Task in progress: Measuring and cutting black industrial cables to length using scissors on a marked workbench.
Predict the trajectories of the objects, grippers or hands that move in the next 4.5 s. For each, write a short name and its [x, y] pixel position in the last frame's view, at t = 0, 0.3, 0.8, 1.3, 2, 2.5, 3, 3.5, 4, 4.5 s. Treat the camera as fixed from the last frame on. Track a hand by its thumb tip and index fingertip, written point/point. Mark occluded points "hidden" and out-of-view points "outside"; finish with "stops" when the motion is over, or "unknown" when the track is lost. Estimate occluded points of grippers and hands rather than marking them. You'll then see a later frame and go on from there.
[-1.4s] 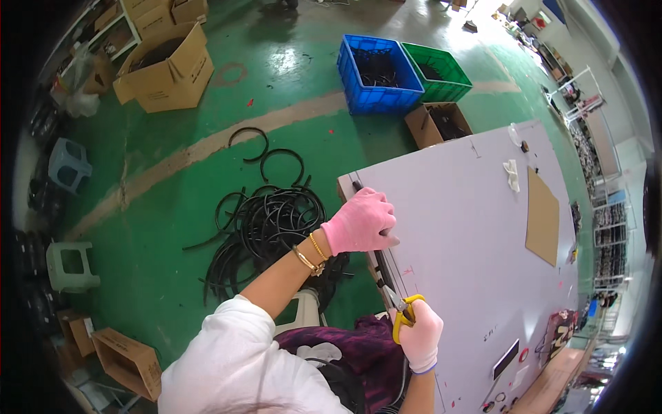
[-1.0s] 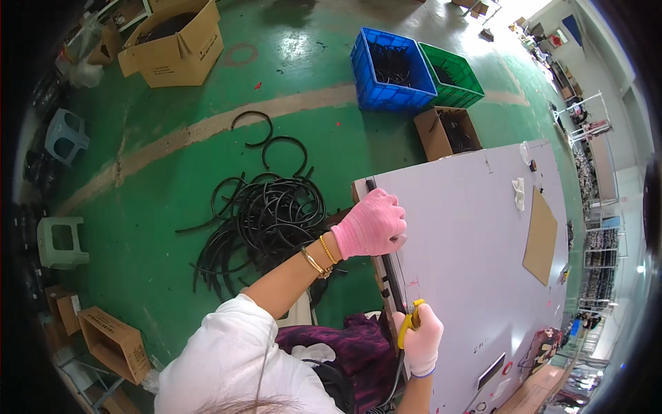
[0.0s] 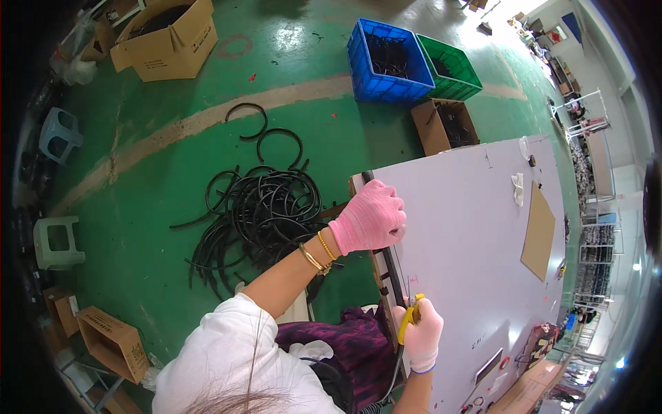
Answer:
yellow-handled scissors: [410, 313] [404, 314] [413, 382] [426, 382] [420, 379] [419, 377] [420, 374] [421, 370] [425, 382] outside
long black cable: [393, 274] [390, 276] [390, 321] [402, 330] [400, 328] [388, 317] [401, 331] [412, 323] [413, 338] [408, 406]
left hand: [399, 225]/[386, 225] [397, 230]/[401, 212] [378, 191]/[402, 173] [379, 182]/[401, 168] [381, 183]/[403, 168] unknown
right hand: [398, 309]/[415, 316] [396, 309]/[407, 302] [403, 386]/[403, 377] [419, 384]/[421, 389] [413, 381]/[422, 386] [414, 380]/[422, 384] [419, 382]/[423, 381] [420, 379]/[423, 378] [423, 386]/[427, 385] outside/[348, 406]

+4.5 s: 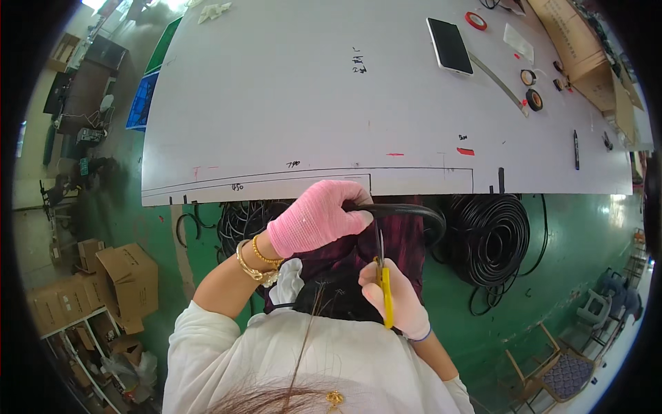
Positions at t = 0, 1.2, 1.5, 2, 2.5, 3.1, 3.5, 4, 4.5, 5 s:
yellow-handled scissors: [385, 279] [378, 277] [390, 291] [422, 254] [375, 256] [468, 208] [445, 192] [464, 156] [470, 135] [471, 149]
long black cable: [398, 209] [404, 223] [407, 217] [355, 238] [268, 219] [239, 177] [245, 138] [254, 166] [250, 162] [248, 168]
left hand: [361, 218]/[360, 212] [363, 233]/[393, 222] [351, 236]/[383, 234] [252, 242]/[269, 214] [201, 179]/[208, 205] [158, 171]/[151, 181] [188, 155]/[183, 157] [187, 161]/[186, 177] [177, 165]/[181, 180] [179, 168]/[180, 184]
right hand: [357, 290]/[365, 278] [356, 275]/[362, 281] [361, 291]/[373, 285] [394, 252]/[405, 243] [353, 255]/[355, 238] [446, 201]/[450, 195] [417, 207]/[432, 196] [443, 180]/[460, 169] [452, 164]/[464, 151] [446, 167]/[466, 159]

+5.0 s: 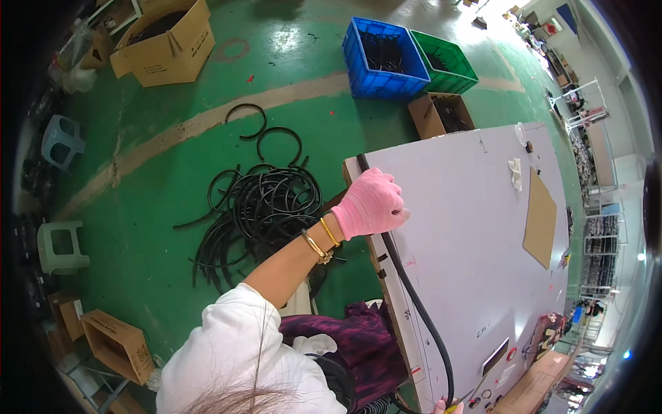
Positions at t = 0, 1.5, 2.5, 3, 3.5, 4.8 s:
yellow-handled scissors: [455, 406] [431, 378] [430, 374] [424, 371] [423, 368] outside
long black cable: [410, 290] [405, 315] [404, 314] [401, 312] [395, 306] [416, 385]
left hand: [401, 213]/[382, 214] [378, 176]/[398, 153] [381, 177]/[399, 155] [381, 178]/[398, 154] [394, 219]/[418, 203] [411, 376]/[412, 372]
right hand: [441, 400]/[447, 405] [427, 376]/[429, 376] [423, 373]/[430, 377] [418, 372]/[426, 374] [420, 370]/[426, 373] outside

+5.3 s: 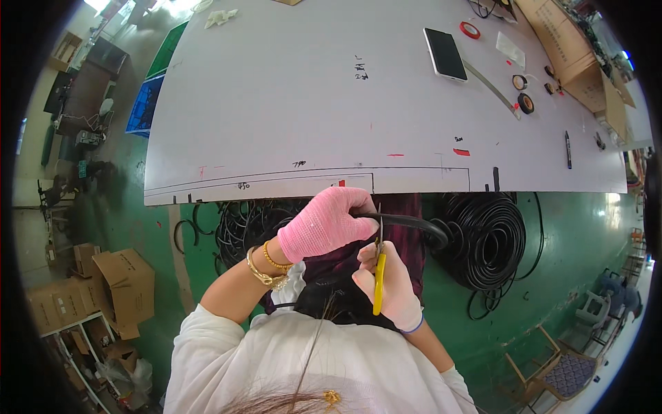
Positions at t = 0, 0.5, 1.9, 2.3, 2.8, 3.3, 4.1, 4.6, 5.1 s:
yellow-handled scissors: [380, 267] [378, 267] [395, 265] [294, 211] [259, 231] [264, 191] [206, 172] [208, 181] [210, 183]
long black cable: [398, 219] [398, 221] [415, 210] [288, 204] [230, 196] [253, 179] [220, 170] stops
left hand: [367, 227]/[363, 225] [366, 226]/[361, 225] [282, 235]/[293, 191] [244, 189]/[258, 168] [158, 164]/[169, 164] [220, 160]/[211, 169] [181, 160]/[184, 177] [181, 154]/[184, 168] [181, 157]/[185, 170]
right hand: [357, 275]/[363, 258] [356, 263]/[362, 263] [373, 257]/[396, 248] [341, 212]/[343, 188] [330, 231]/[330, 225] [320, 187]/[323, 178] [266, 165]/[274, 161] [266, 172]/[275, 168] [267, 173]/[275, 169]

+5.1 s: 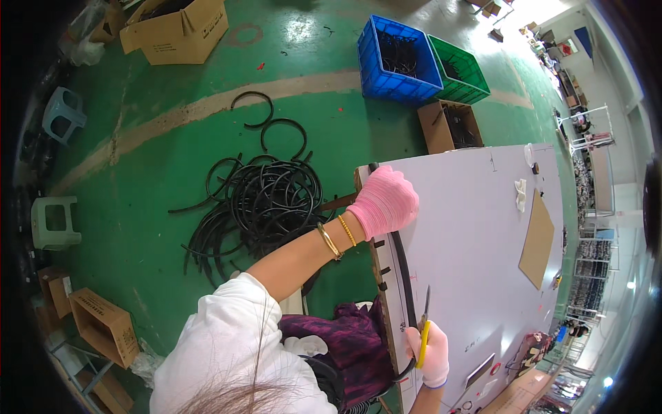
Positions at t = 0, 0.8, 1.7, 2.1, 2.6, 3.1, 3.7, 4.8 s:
yellow-handled scissors: [424, 331] [418, 333] [405, 393] outside [365, 394] [442, 383] stops
long black cable: [405, 274] [402, 280] [395, 328] [327, 317] [333, 305] [334, 303] [375, 401] [396, 356]
left hand: [411, 205]/[394, 208] [405, 202]/[392, 204] [395, 174]/[377, 163] [391, 164]/[370, 154] [395, 164]/[375, 153] [394, 167]/[375, 157] [401, 400]/[420, 393] [406, 287]/[387, 272]
right hand: [410, 330]/[415, 339] [407, 332]/[411, 341] [406, 396]/[410, 394] [371, 406]/[386, 413] [358, 393]/[375, 397] [431, 397]/[440, 399] outside [389, 412]/[395, 408]

